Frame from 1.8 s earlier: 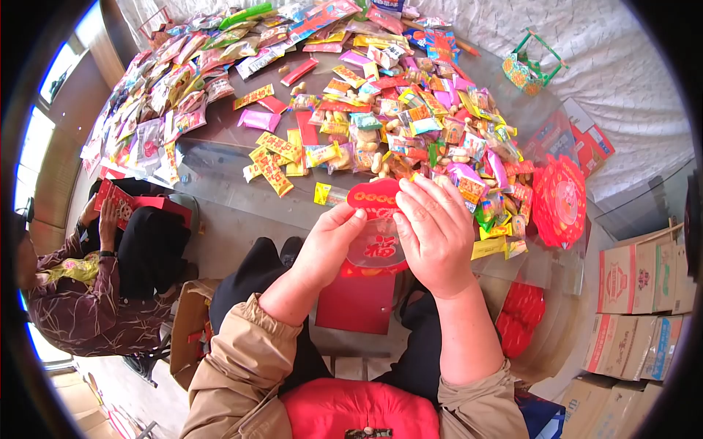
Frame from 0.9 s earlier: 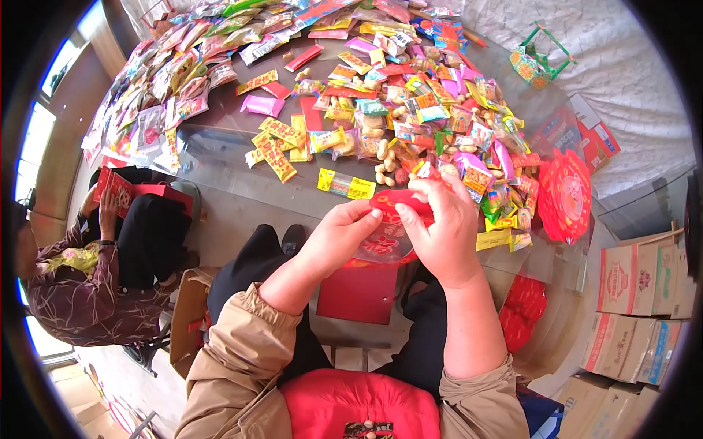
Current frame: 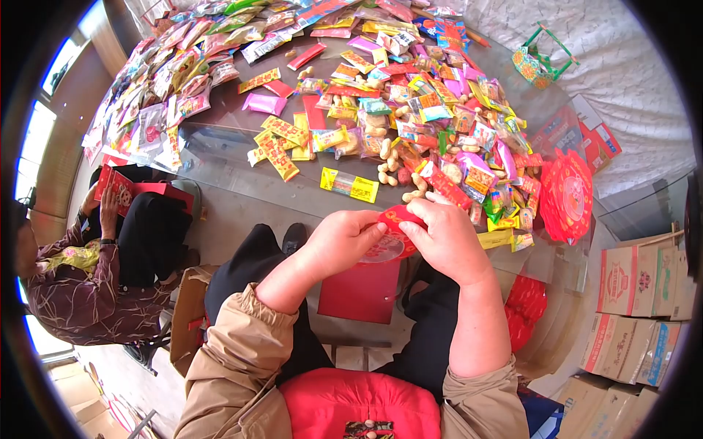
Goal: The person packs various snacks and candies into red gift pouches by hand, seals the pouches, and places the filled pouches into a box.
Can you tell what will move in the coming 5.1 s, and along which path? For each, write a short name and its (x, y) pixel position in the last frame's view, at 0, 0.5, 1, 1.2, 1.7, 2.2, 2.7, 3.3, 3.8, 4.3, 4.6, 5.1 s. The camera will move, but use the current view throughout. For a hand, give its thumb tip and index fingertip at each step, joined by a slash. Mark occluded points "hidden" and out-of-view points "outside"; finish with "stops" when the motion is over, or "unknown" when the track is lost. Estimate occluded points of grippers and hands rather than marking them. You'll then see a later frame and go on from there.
red gift pouch with clear window: (387, 237) (377, 247) (372, 253) (372, 267) (371, 270) (375, 269) (376, 264) (369, 271) (370, 269) (374, 250) stops
small bunch of peanuts: (416, 191) (416, 191) (416, 191) (416, 191) (416, 191) (416, 191) (416, 191) (416, 191) (416, 191) (412, 196) (408, 204) (410, 222)
left hand: (384, 228)/(384, 222) (369, 219)/(355, 225) (336, 195)/(348, 218) (386, 277)/(398, 241) (388, 301)/(406, 236) (381, 306)/(399, 231) (383, 300)/(400, 240) (378, 310)/(401, 241) (378, 307)/(396, 238) (380, 279)/(404, 227) unknown
right hand: (404, 224)/(413, 218) (410, 225)/(411, 208) (414, 236)/(422, 226) (398, 265)/(400, 254) (395, 284)/(395, 277) (397, 288)/(402, 284) (389, 283)/(388, 279) (382, 284)/(382, 279) (394, 285)/(392, 280) (413, 207)/(413, 190) (412, 215)/(415, 209) (407, 230)/(410, 217)

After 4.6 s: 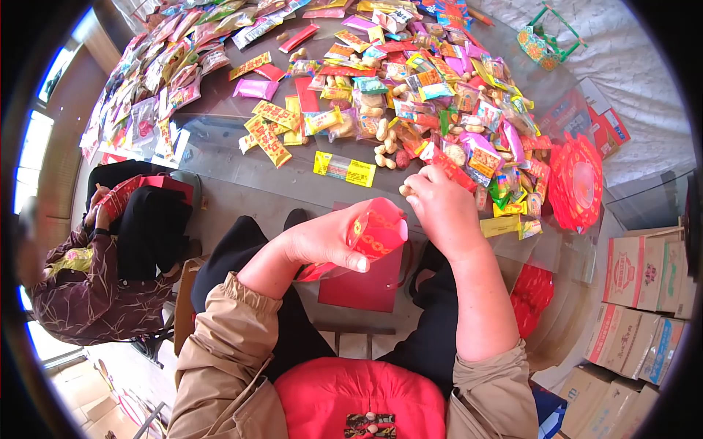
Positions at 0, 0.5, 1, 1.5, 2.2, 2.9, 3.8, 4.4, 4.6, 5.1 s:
red gift pouch with clear window: (366, 239) (363, 239) (365, 238) (367, 242) (364, 238) (364, 232) (362, 234) (355, 242) (352, 244) (362, 246)
small bunch of peanuts: (408, 189) (406, 209) hidden hidden hidden hidden hidden hidden hidden hidden
right hand: (412, 200)/(415, 194) (404, 218)/(407, 203) (395, 220)/(392, 204) (394, 184)/(391, 161) (387, 178)/(382, 159) (383, 225)/(376, 199) (389, 215)/(391, 192) (373, 252)/(372, 236) (374, 240)/(373, 230) (396, 218)/(411, 217)

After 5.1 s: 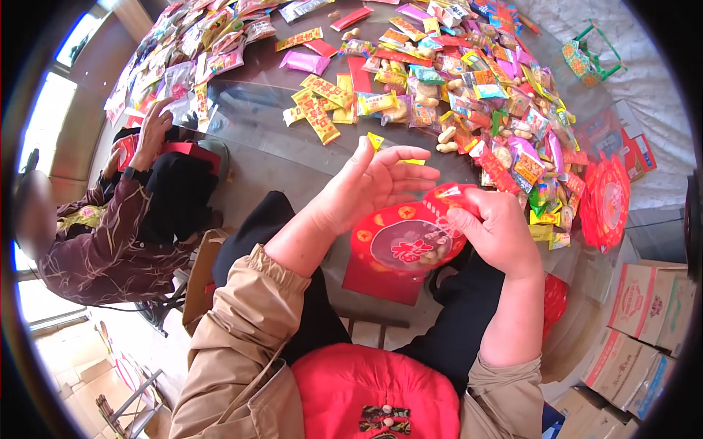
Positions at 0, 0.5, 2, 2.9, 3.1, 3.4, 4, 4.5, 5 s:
red gift pouch with clear window: (411, 235) (409, 235) (411, 247) (404, 240) (402, 239) (403, 234) (401, 218) (405, 232) (404, 226)
round biscuit in clear wrapper: (424, 114) (424, 114) (424, 114) (424, 114) (419, 116) (416, 125) (469, 139) (439, 178) (442, 190)
left hand: (363, 129)/(430, 155) (370, 130)/(430, 161) (417, 281)/(458, 218) (412, 251)/(457, 217) (411, 248)/(453, 214) (414, 240)/(454, 211) (411, 216)/(446, 195) (415, 220)/(449, 204) (413, 222)/(450, 210)
right hand: (450, 211)/(462, 212) (434, 227)/(447, 229) (431, 255)/(433, 246) (408, 148)/(413, 115) (415, 150)/(422, 122) (417, 146)/(423, 109) (502, 134)/(473, 114) (458, 164)/(449, 154) (456, 169)/(448, 165)

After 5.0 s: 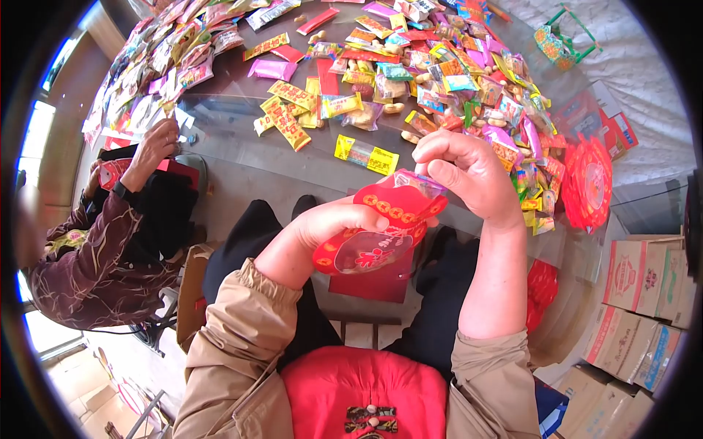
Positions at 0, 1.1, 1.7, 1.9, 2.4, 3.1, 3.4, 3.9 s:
red gift pouch with clear window: (379, 227) (375, 150) (389, 143) (387, 143) (379, 151) (373, 158) (383, 167) (393, 184)
left hand: (386, 222)/(425, 206) (316, 121)/(364, 111) (321, 122)/(365, 114) (363, 149)/(381, 129) (380, 160)/(382, 135) (373, 151)/(370, 138) (386, 167)/(386, 154) (400, 184)/(399, 164)
right hand: (427, 164)/(419, 162) (435, 147)/(431, 144) (443, 144)/(444, 145) (447, 142)/(443, 146) (415, 161)/(416, 148) (405, 161)/(408, 153) (431, 156)/(453, 121) (415, 170)/(423, 135)

